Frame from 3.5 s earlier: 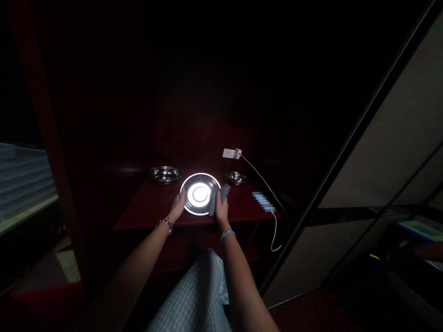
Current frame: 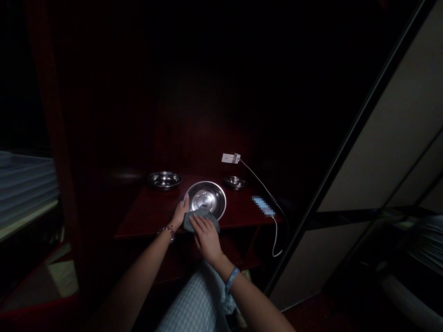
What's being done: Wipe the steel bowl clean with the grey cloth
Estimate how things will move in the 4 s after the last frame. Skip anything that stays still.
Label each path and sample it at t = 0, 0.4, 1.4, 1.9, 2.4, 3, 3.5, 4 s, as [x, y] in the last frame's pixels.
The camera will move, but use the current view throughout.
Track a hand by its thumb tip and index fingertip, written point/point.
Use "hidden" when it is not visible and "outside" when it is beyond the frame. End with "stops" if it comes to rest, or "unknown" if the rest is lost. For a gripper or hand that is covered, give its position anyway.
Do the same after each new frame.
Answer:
round steel bowl: [205, 201] [205, 202] [204, 202] [206, 189] [200, 192] stops
grey cloth: [199, 219] [215, 218] [218, 211] [210, 204] [206, 210] stops
left hand: [190, 193]/[192, 205] [191, 194]/[194, 203] [188, 191]/[192, 199] [195, 196]/[194, 190] [191, 199]/[192, 197] [202, 206]/[203, 202] [195, 204]/[197, 203] [193, 203]/[191, 195]
right hand: [196, 234]/[189, 217] [214, 234]/[206, 217] [219, 203]/[217, 201] [211, 195]/[210, 196] [206, 200]/[207, 198] stops

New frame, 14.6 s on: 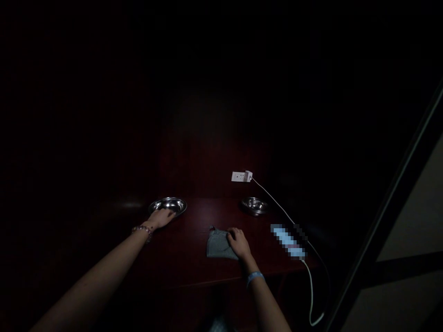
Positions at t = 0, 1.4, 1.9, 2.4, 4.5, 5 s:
round steel bowl: [168, 206] [189, 195] [210, 207] [231, 220] [197, 208] [196, 210]
left hand: [175, 212]/[174, 217] [189, 209]/[191, 210] unknown

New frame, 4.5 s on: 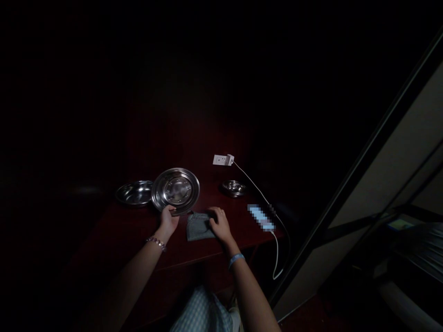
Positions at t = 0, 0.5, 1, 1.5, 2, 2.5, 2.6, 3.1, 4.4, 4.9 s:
grey cloth: [200, 226] [200, 226] [202, 226] [202, 225] [201, 225] [202, 225] [202, 225] [200, 225] [207, 194] [213, 195]
right hand: [211, 217]/[207, 209] [203, 221]/[205, 218] [209, 215]/[212, 220] [211, 216]/[210, 217] [208, 215]/[211, 217] [207, 215]/[209, 217] [204, 215]/[208, 216] [199, 217]/[203, 216] [222, 163]/[224, 162] [225, 168]/[225, 168]

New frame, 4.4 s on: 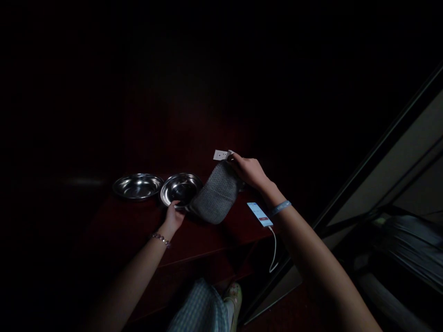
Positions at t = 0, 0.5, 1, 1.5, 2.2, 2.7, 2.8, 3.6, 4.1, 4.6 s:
round steel bowl: [181, 191] [181, 192] [181, 192] [179, 192] [177, 191] [177, 192] [177, 191] [176, 190] [176, 189] [189, 182]
grey cloth: [217, 194] [221, 193] [212, 195] [206, 220] [204, 224] [205, 224] [205, 224] [202, 223] [202, 224] [207, 214]
left hand: [181, 201]/[180, 198] [181, 202]/[179, 198] [181, 202]/[179, 198] [179, 201]/[177, 199] [177, 201]/[176, 197] [176, 201]/[176, 197] [176, 200]/[176, 197] [174, 200]/[174, 198] [174, 199]/[174, 197] [183, 190]/[186, 186]
right hand: [228, 160]/[230, 159] [230, 165]/[229, 164] [216, 205]/[211, 204] [205, 215]/[206, 217] [200, 201]/[202, 201] [195, 207]/[197, 209] [193, 207]/[195, 209] [197, 200]/[199, 198] [197, 199]/[198, 196] [194, 224]/[199, 221]

